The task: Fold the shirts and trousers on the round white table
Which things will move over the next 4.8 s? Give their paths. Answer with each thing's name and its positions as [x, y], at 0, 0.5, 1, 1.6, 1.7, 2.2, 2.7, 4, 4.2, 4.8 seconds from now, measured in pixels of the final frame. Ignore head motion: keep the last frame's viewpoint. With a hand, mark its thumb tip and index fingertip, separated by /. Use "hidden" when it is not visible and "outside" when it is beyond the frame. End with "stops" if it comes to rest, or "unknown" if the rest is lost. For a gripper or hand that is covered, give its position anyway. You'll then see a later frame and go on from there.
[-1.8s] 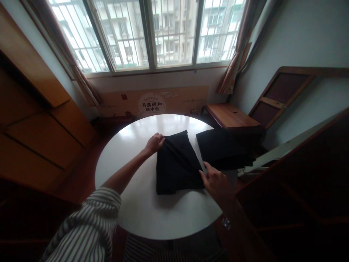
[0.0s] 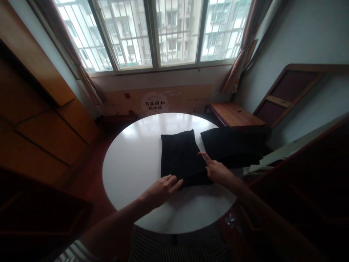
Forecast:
black shorts: [183, 159] [185, 161] [185, 161] [183, 161] [182, 161] [182, 167] [178, 166] [176, 160] [175, 150] [175, 167]
left hand: [171, 185]/[182, 181] [176, 190]/[185, 186] [173, 195]/[178, 188] [164, 189]/[172, 184] [165, 191]/[172, 187] [159, 182]/[173, 184] unknown
right hand: [206, 169]/[199, 153] [186, 151]/[184, 145] [181, 157]/[178, 151] [210, 184]/[196, 176] [214, 184]/[199, 178] [209, 181]/[195, 179] [204, 172]/[201, 170] unknown

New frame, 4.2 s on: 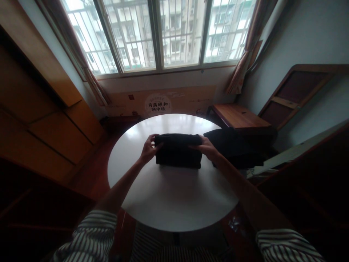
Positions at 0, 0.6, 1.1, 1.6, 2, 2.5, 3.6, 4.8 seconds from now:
black shorts: [178, 150] [178, 166] [179, 166] [179, 170] [179, 170] [181, 166] stops
left hand: [164, 144]/[160, 138] [159, 185]/[163, 182] [162, 165]/[160, 154] [171, 158]/[174, 155] [157, 159]/[163, 154] [156, 156]/[162, 155] [154, 153]/[161, 149] [185, 187]/[185, 188]
right hand: [189, 146]/[190, 141] [202, 172]/[194, 170] [187, 156]/[190, 148] [177, 151]/[178, 147] [177, 153]/[176, 149] [162, 180]/[160, 178] [178, 152]/[177, 154] [198, 166]/[197, 162]

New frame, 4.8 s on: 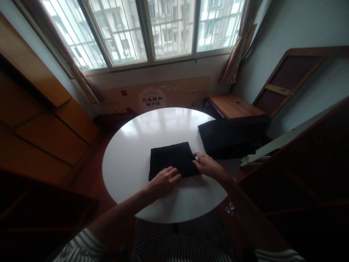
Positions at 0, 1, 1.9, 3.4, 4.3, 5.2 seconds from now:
black shorts: [173, 160] [162, 125] [169, 165] [168, 165] [168, 166] [172, 159]
left hand: [180, 180]/[181, 181] [146, 138]/[149, 131] [153, 153]/[152, 154] [150, 179]/[149, 188] [161, 160]/[156, 152] [155, 142]/[151, 125]
right hand: [193, 159]/[192, 155] [186, 130]/[180, 127] [178, 151]/[178, 148] [144, 157]/[148, 154] [174, 161]/[170, 153] [174, 154]/[179, 152]

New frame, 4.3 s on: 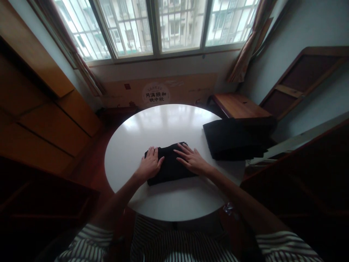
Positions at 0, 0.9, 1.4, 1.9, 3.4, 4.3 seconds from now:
black shorts: [171, 164] [177, 158] [226, 123] [228, 132] stops
left hand: [163, 157]/[158, 148] [161, 139]/[157, 121] [211, 132]/[212, 133] [232, 157]/[218, 134] [177, 153]/[181, 152] [166, 151]/[167, 139]
right hand: [177, 160]/[173, 151] [179, 153]/[184, 151] [227, 114]/[224, 115] [230, 121]/[229, 120] [183, 135]/[180, 134] [178, 150]/[177, 138]

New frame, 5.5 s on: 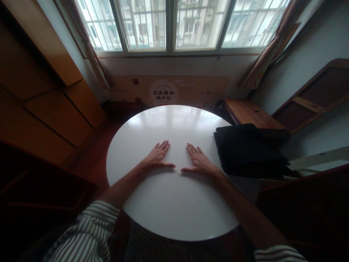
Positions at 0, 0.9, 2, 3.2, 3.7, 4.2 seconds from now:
black shorts: [243, 145] [243, 145] [239, 146] hidden hidden [151, 134]
black garment: [261, 167] [261, 167] [261, 167] [261, 167] [261, 167] [249, 153]
left hand: [174, 168]/[170, 144] [171, 155]/[170, 149] [166, 147]/[161, 153] unknown
right hand: [182, 170]/[185, 145] [183, 161]/[184, 150] [252, 149]/[258, 149] [196, 138]/[198, 148] [192, 141]/[196, 150] [226, 143]/[243, 146]

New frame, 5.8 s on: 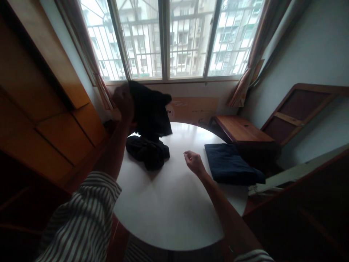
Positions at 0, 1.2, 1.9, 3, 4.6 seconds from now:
black garment: [148, 111] [132, 141] [132, 141] [132, 141] hidden
dark navy garment: [231, 164] [155, 173] [158, 165] [145, 148] [145, 148]
grey-blue garment: hidden [226, 163] [226, 163] [185, 163] [147, 153]
left hand: [127, 84]/[131, 92] [156, 152]/[160, 151] [160, 141]/[160, 141] [173, 158]/[173, 152] [158, 173]/[161, 175]
right hand: [186, 154]/[183, 155] [175, 165]/[176, 165] unknown

